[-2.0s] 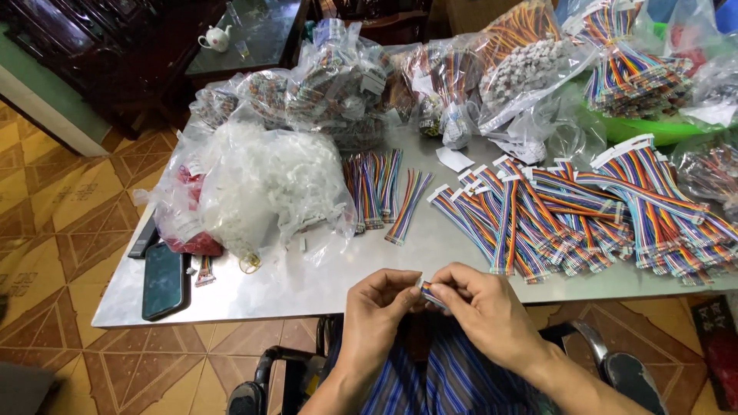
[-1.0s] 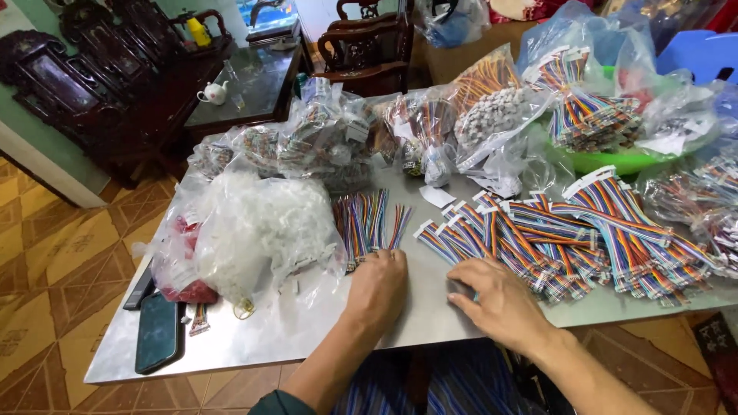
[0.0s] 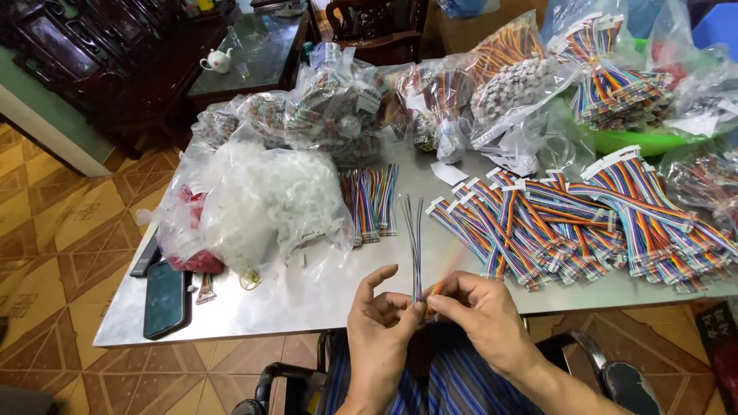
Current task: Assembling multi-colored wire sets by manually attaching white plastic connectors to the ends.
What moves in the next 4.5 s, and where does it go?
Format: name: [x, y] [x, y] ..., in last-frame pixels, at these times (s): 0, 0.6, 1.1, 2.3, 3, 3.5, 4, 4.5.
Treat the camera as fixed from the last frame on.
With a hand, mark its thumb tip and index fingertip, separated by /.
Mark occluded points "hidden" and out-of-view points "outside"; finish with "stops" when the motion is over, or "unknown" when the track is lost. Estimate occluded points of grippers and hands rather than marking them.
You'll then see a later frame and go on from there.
multi-colored wire set: [420, 271] [441, 284] [444, 284] [444, 354] [450, 334] [462, 324] [439, 304] [440, 302]
small white plastic connector: [303, 261] [303, 261] [303, 261] [303, 261] [303, 261] [346, 277] [402, 300] [408, 287]
left hand: [421, 303]/[397, 270] [429, 319]/[401, 271] [426, 327]/[400, 272] [428, 305]/[423, 308] [416, 294]/[414, 302] [300, 259]/[300, 258] [401, 304]/[401, 302] [405, 284]/[413, 269]
right hand: [429, 299]/[431, 305] [418, 313]/[421, 316] [417, 303]/[430, 318] [416, 316]/[435, 334] [419, 304]/[422, 314] [428, 295]/[431, 303] [423, 299]/[417, 301] [428, 298]/[425, 306]

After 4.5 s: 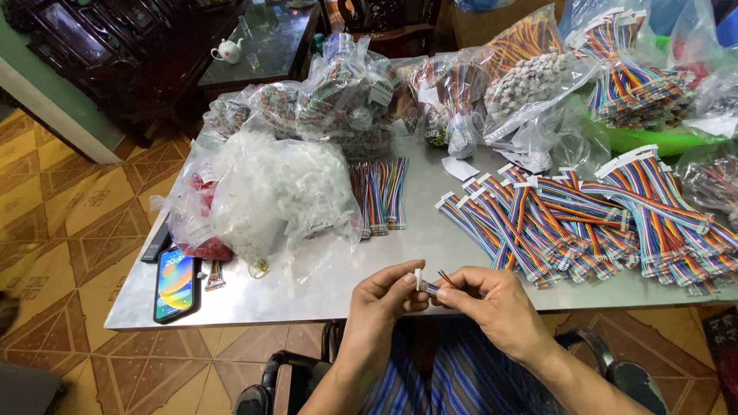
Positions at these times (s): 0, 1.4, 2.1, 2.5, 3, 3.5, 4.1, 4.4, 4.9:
multi-colored wire set: [450, 295] [463, 297] [455, 296] [457, 296] [483, 303] [451, 276] [440, 280] [445, 282] [452, 283]
small white plastic connector: [419, 279] [427, 291] [422, 289] [423, 288] [403, 274] [386, 263] stops
left hand: [415, 276]/[423, 262] [431, 294]/[435, 278] [425, 291]/[432, 278] [423, 290]/[431, 275] [375, 273]/[400, 243] [451, 310]/[445, 324] [437, 305]/[435, 320] [440, 308]/[430, 330] [442, 319]/[438, 336]
right hand: [438, 291]/[434, 299] [448, 292]/[457, 308] [438, 293]/[433, 298] [436, 295]/[435, 302] [472, 254]/[466, 256] [440, 287]/[430, 281] [438, 295]/[430, 289] [431, 303]/[423, 296] [428, 298]/[432, 307]

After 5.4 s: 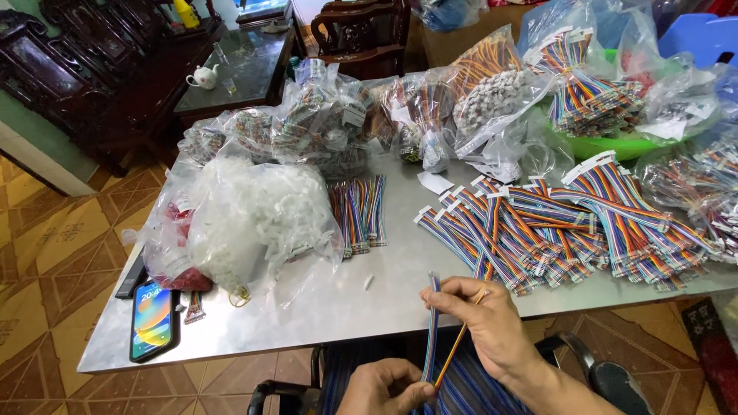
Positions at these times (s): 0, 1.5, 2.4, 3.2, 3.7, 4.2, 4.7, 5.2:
multi-colored wire set: [443, 329] [447, 370] [431, 322] [440, 308] [454, 326] [450, 316] [425, 303] [434, 320]
small white plastic connector: [369, 281] [369, 281] [369, 281] [394, 295] [383, 293] [372, 291] stops
left hand: [436, 385]/[431, 394] [417, 318]/[414, 320] [404, 309]/[401, 315] [393, 299]/[394, 297] [380, 294]/[383, 286] [454, 353]/[457, 371] [428, 334]/[422, 356] [439, 357]/[435, 375]
right hand: [426, 297]/[428, 302] [413, 331]/[432, 342] [410, 318]/[416, 329] [421, 305]/[432, 321] [423, 300]/[421, 306] [442, 282]/[441, 282] [412, 319]/[411, 321] [414, 310]/[417, 308]

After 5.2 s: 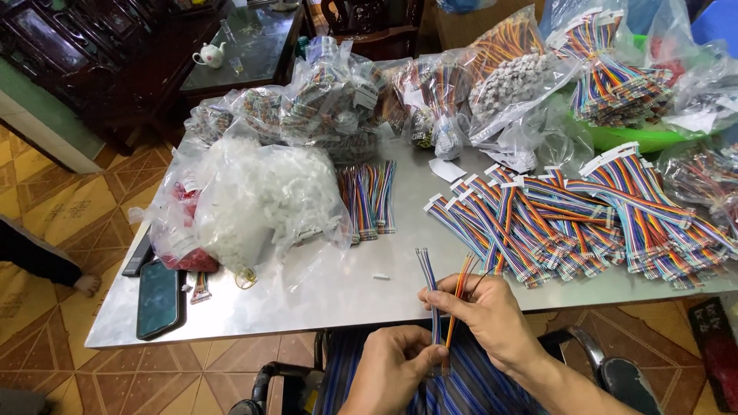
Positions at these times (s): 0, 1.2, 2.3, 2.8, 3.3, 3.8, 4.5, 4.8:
multi-colored wire set: [444, 309] [462, 352] [458, 292] [446, 291] [448, 295] [459, 302] [450, 298] [451, 301]
small white plastic connector: [382, 277] [382, 277] hidden [409, 281] [416, 286] [417, 288] [418, 295] [417, 295]
left hand: [448, 347]/[443, 364] [426, 304]/[418, 311] [382, 276]/[381, 276] [408, 285]/[411, 281] [413, 288]/[416, 275] [413, 290]/[418, 280] [421, 297]/[427, 281] [416, 301]/[424, 285]
right hand: [424, 298]/[426, 297] [424, 318]/[432, 331] [433, 290]/[434, 297] [434, 294]/[431, 300] [434, 296]/[430, 299] [431, 296]/[435, 301] [439, 298]/[445, 314] [434, 302]/[436, 307]

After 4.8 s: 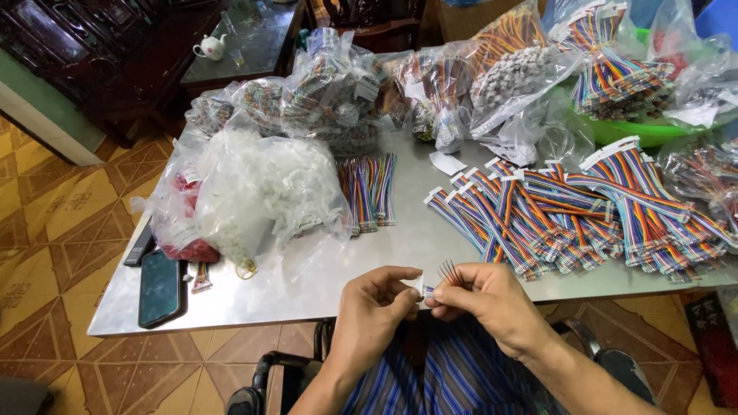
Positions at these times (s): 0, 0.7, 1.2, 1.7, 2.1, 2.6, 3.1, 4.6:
multi-colored wire set: [450, 290] [447, 288] [445, 290] [440, 294] [432, 293] [433, 291] [453, 319] [450, 334]
small white plastic connector: [416, 285] [414, 284] [414, 285] [414, 285] [412, 286] [410, 280] [409, 271] [414, 285]
left hand: [416, 290]/[424, 275] [417, 288]/[423, 274] [416, 289]/[423, 277] [416, 289]/[420, 277] [411, 280]/[410, 298] [408, 275]/[408, 297] [407, 280]/[409, 265] [417, 291]/[417, 276]
right hand: [433, 292]/[435, 297] [430, 288]/[428, 297] [428, 296]/[431, 304] [427, 294]/[426, 306] [417, 296]/[421, 309] [416, 294]/[424, 308] [424, 288]/[423, 292] [421, 300]/[427, 305]

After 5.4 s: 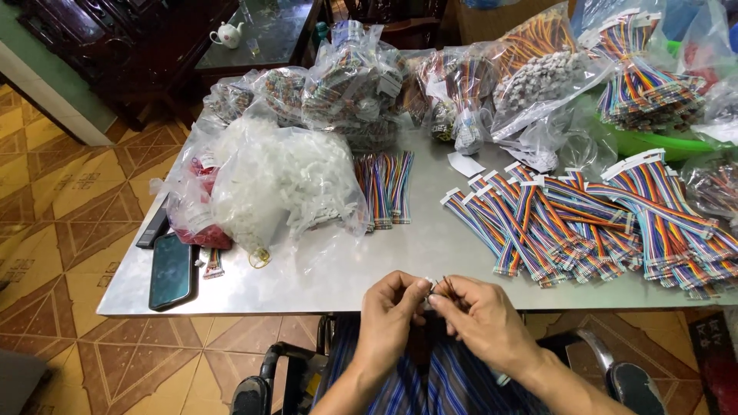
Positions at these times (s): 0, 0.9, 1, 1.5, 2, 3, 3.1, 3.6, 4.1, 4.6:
multi-colored wire set: [464, 323] [467, 309] [472, 302] [439, 274] [443, 284] [467, 342] [472, 342] [483, 336] [481, 342] [485, 344]
small white plastic connector: [430, 282] [445, 256] [461, 244] [417, 200] [434, 217] [426, 302] [425, 302] [423, 301] [425, 289] [431, 288]
left hand: [428, 280]/[428, 294] [443, 299]/[445, 289] [490, 351]/[479, 331] [446, 306]/[441, 325] [447, 328]/[436, 346] [434, 283]/[428, 294] [439, 284]/[434, 293] [427, 286]/[434, 285] [424, 281]/[427, 274] [429, 284]/[435, 277]
right hand: [432, 300]/[441, 317] [447, 269]/[448, 281] [462, 258]/[461, 266] [437, 299]/[439, 308] [444, 288]/[444, 286] [435, 299]/[438, 312] [436, 297]/[434, 302] [453, 282]/[450, 290] [445, 294]/[443, 299] [447, 289]/[448, 301]

